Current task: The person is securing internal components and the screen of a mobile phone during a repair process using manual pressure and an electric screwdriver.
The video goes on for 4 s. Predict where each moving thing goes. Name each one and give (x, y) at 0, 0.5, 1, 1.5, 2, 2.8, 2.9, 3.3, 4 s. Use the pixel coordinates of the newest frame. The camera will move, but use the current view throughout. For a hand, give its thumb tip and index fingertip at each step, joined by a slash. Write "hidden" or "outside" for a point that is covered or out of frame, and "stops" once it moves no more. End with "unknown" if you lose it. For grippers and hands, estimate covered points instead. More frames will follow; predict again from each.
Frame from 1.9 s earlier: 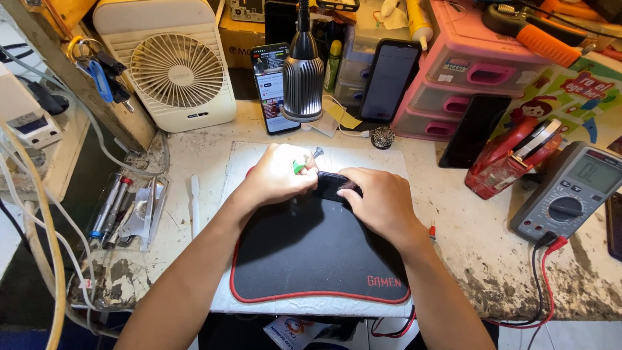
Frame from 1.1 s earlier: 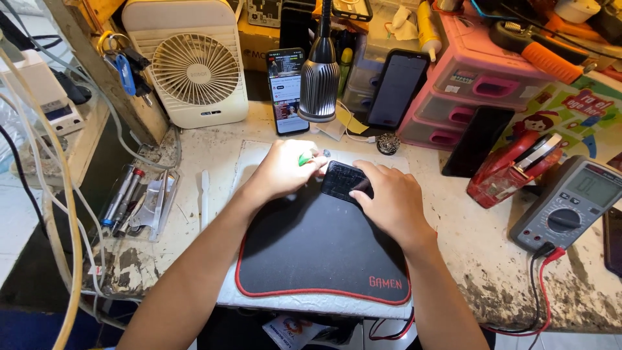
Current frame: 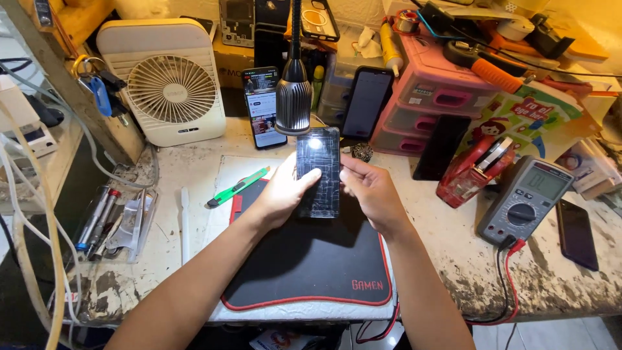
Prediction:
black phone with cracked screen: (319, 173) (296, 166) (297, 168) (308, 174) (305, 171) (309, 174) (309, 174) (310, 171) (301, 164)
left hand: (323, 167)/(322, 153) (305, 157)/(300, 148) (310, 169)/(299, 152) (320, 177)/(308, 159) (321, 173)/(306, 159) (328, 173)/(311, 163) (327, 174)/(310, 163) (328, 171)/(313, 160) (311, 162)/(296, 151)
right hand: (342, 172)/(336, 155) (493, 176)/(488, 174) (488, 178)/(481, 181) (481, 168)/(479, 175) (475, 170)/(473, 175) (470, 198)/(468, 200) (470, 200)/(468, 203) (468, 195)/(469, 193) (334, 170)/(328, 172)

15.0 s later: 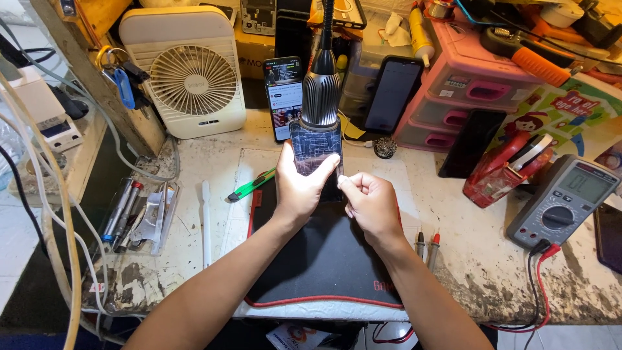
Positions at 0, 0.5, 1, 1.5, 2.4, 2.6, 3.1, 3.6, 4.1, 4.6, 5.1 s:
black phone with cracked screen: (317, 159) (317, 157) (316, 162) (331, 172) (328, 168) (327, 167) (320, 165) (321, 170) (338, 183) (339, 221) (343, 224)
left hand: (338, 158)/(314, 143) (339, 160)/(316, 144) (331, 150)/(314, 142) (334, 158)/(326, 151) (329, 151)/(316, 142) (326, 151)/(313, 139) (319, 146)/(305, 134) (321, 149)/(310, 141) (324, 159)/(311, 149) (395, 66)/(387, 49) (389, 75)/(386, 58)
right hand: (342, 179)/(340, 189) (342, 176)/(341, 190) (358, 171)/(349, 187) (354, 171)/(342, 174) (340, 183)/(335, 157) (336, 192)/(336, 149) (358, 173)/(339, 171) (340, 183)/(342, 196) (341, 184)/(347, 197) (336, 203)/(357, 209) (333, 207)/(356, 214)

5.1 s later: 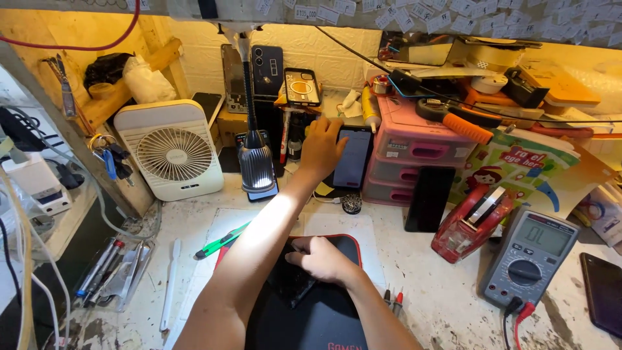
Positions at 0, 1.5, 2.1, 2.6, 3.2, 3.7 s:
left hand: (346, 139)/(341, 125) (343, 167)/(342, 122) (343, 166)/(344, 121) (346, 170)/(345, 121) (344, 168)/(344, 123) (349, 167)/(345, 122)

